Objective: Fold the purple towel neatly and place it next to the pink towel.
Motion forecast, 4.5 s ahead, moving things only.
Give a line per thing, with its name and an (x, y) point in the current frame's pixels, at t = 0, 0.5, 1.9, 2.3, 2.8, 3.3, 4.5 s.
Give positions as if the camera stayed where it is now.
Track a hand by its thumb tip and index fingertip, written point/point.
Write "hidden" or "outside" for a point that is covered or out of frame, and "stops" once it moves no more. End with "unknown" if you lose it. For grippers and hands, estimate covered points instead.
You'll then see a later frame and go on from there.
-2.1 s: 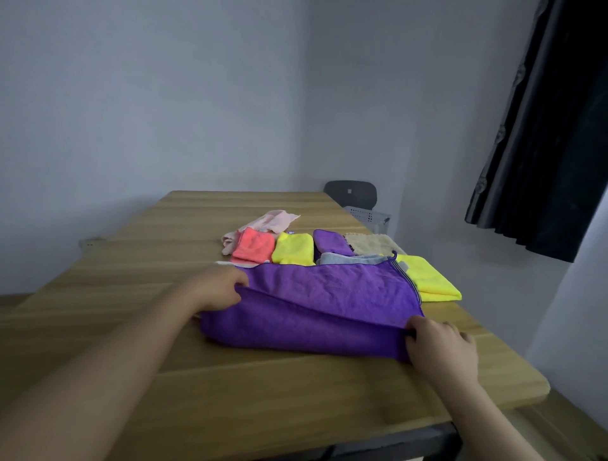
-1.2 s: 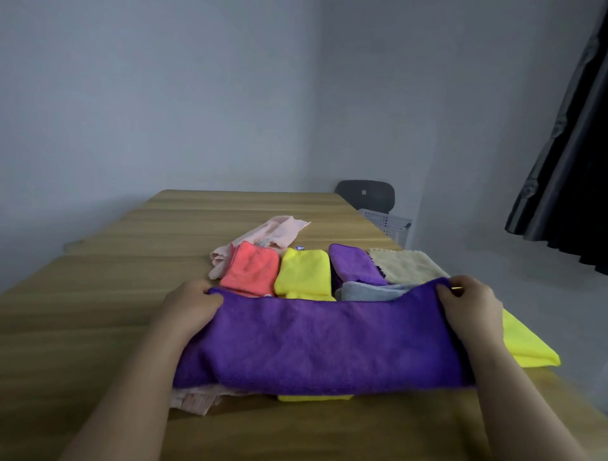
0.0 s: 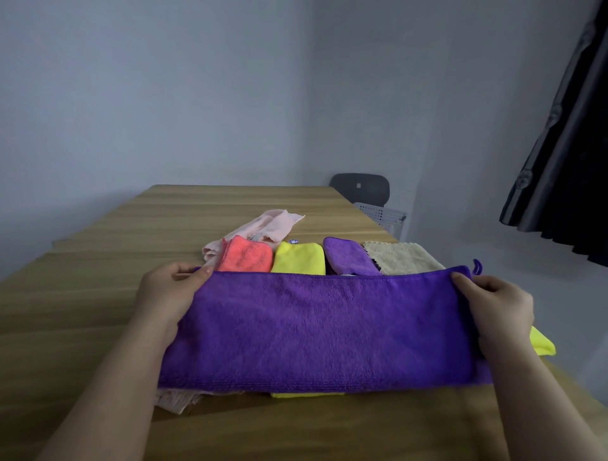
large purple towel: (325, 331) (325, 329) (334, 342) (327, 342) (261, 332) (259, 331) (331, 313)
left hand: (212, 264)/(208, 268) (217, 274)/(214, 274) (377, 349)/(368, 307) (331, 290)/(339, 284) (213, 255)/(231, 277) (207, 304)/(214, 293) (286, 306)/(282, 271)
right hand: (453, 270)/(452, 280) (458, 268)/(457, 274) (452, 313)/(463, 305) (449, 297)/(448, 270) (258, 253)/(265, 229) (333, 305)/(332, 304) (389, 288)/(386, 286)

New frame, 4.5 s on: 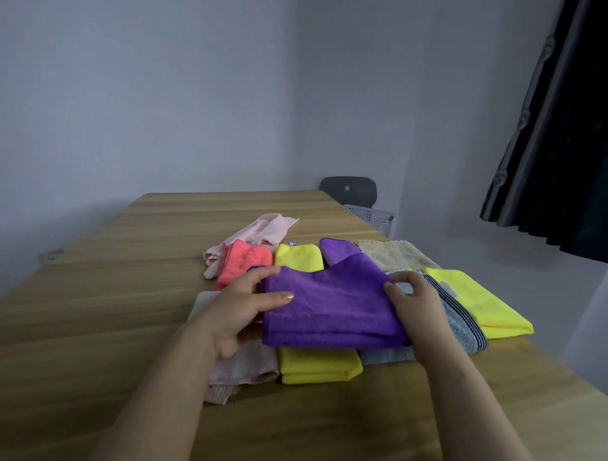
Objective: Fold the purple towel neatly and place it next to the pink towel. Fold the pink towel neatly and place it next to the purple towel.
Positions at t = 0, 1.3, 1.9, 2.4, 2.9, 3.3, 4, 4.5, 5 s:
large purple towel: (334, 306) (303, 328) (311, 331) (313, 336) (323, 311) (285, 288) (152, 344) stops
left hand: (294, 300)/(288, 270) (289, 268)/(294, 280) (314, 324)/(302, 296) (346, 348)/(316, 298) (324, 287)/(306, 264) (269, 268)/(274, 246) (121, 297)/(136, 274) (191, 336)/(182, 311) (195, 256)/(206, 260)
right hand: (385, 281)/(383, 279) (292, 309)/(295, 280) (323, 349)/(331, 337) (341, 312)/(339, 308) (324, 289)/(326, 291) (327, 272)/(324, 274) (288, 303)/(294, 293) (279, 318)/(286, 304) (272, 263)/(266, 251)

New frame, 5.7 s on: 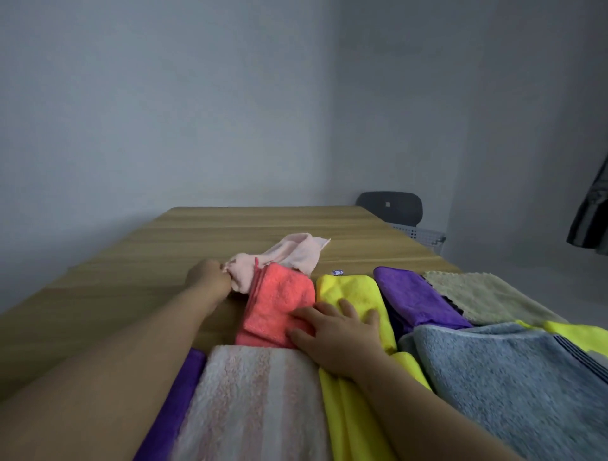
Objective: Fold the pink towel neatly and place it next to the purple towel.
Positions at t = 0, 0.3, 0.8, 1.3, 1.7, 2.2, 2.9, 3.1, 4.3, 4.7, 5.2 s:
light pink scalloped towel: (281, 259) (239, 219) (336, 186) outside outside outside outside outside outside hidden outside
left hand: (223, 275)/(222, 279) (211, 194)/(219, 187) outside outside/(432, 411) outside (327, 422)/(327, 411) outside/(326, 401) outside unknown
right hand: (289, 325)/(290, 306) (291, 322)/(292, 298) (418, 96)/(398, 17) outside outside outside outside outside unknown

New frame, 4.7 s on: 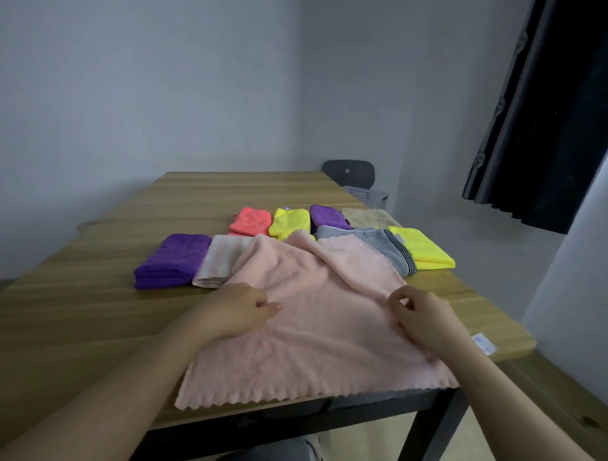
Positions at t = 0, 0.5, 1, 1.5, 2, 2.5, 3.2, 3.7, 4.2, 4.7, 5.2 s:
light pink scalloped towel: (318, 323) (304, 319) (304, 304) (299, 292) (304, 301) (314, 299) (316, 307) (317, 309) (314, 304) (306, 291) (308, 270)
left hand: (280, 303)/(258, 319) (236, 235)/(251, 234) (260, 258)/(264, 264) (259, 228)/(256, 224) (228, 236)/(232, 235) (304, 262)/(298, 245) (301, 292)/(310, 284) (300, 386)/(304, 335) (259, 359)/(279, 344) (238, 292)/(242, 295) (224, 221)/(228, 221)
right hand: (392, 297)/(387, 306) (352, 239)/(349, 249) (320, 239)/(320, 235) (344, 226)/(339, 226) (342, 243)/(344, 230) (358, 242)/(356, 243) (354, 287)/(348, 274) (359, 398)/(341, 334) (377, 345)/(362, 348) (412, 299)/(413, 314) (407, 232)/(400, 235)

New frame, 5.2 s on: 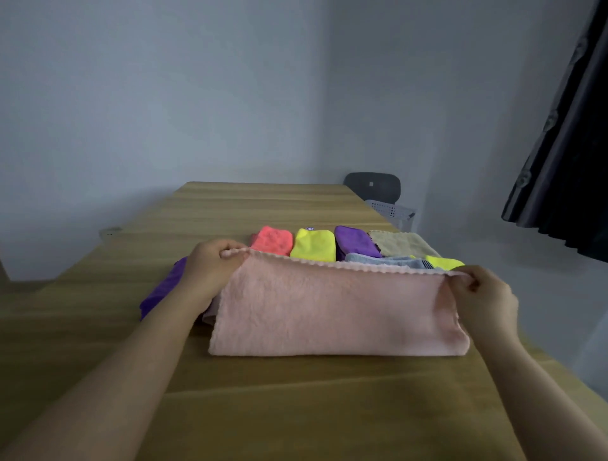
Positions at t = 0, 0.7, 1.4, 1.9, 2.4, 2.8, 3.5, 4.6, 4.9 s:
light pink scalloped towel: (337, 309) (324, 306) (321, 305) (325, 304) (326, 301) (324, 298) (336, 296) stops
left hand: (245, 249)/(249, 249) (252, 258)/(248, 260) (250, 263)/(244, 263) (257, 258)/(241, 265) (247, 253)/(241, 250) (254, 245)/(249, 239) (238, 308)/(223, 308) (278, 317)/(276, 282) (282, 302)/(281, 305)
right hand: (458, 273)/(447, 274) (398, 255)/(397, 268) (392, 256)/(394, 265) (394, 258)/(398, 270) (409, 246)/(411, 267) (402, 251)/(410, 243) (445, 320)/(444, 320) (435, 312)/(439, 332) (432, 295)/(439, 312)

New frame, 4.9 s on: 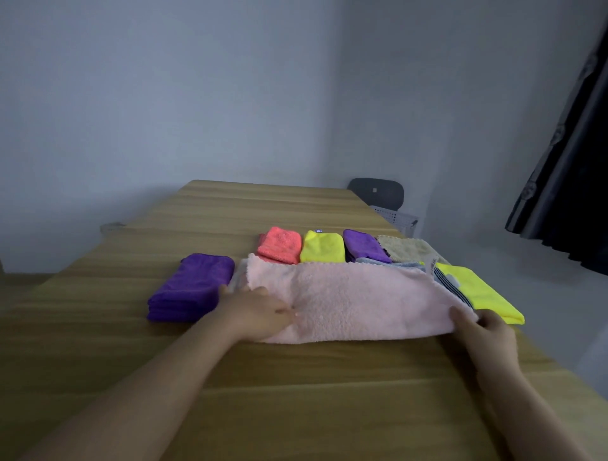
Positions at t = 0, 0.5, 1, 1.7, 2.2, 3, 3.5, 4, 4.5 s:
light pink scalloped towel: (350, 301) (315, 301) (288, 298) (293, 304) (295, 305) (257, 296) (250, 298) (256, 299) (257, 300)
left hand: (297, 306)/(294, 309) (269, 285)/(264, 268) (242, 265)/(254, 263) (281, 298)/(281, 273) (296, 307)/(296, 271) (237, 251)/(262, 269) (227, 260)/(242, 254) (260, 268)/(271, 257) (277, 279)/(283, 263)
right hand: (452, 305)/(458, 323) (361, 233)/(356, 244) (247, 291)/(250, 294) (319, 291)/(334, 294) (325, 288)/(338, 285) (261, 276)/(268, 270) (247, 312)/(244, 301) (300, 285)/(299, 276) (299, 288)/(297, 288)

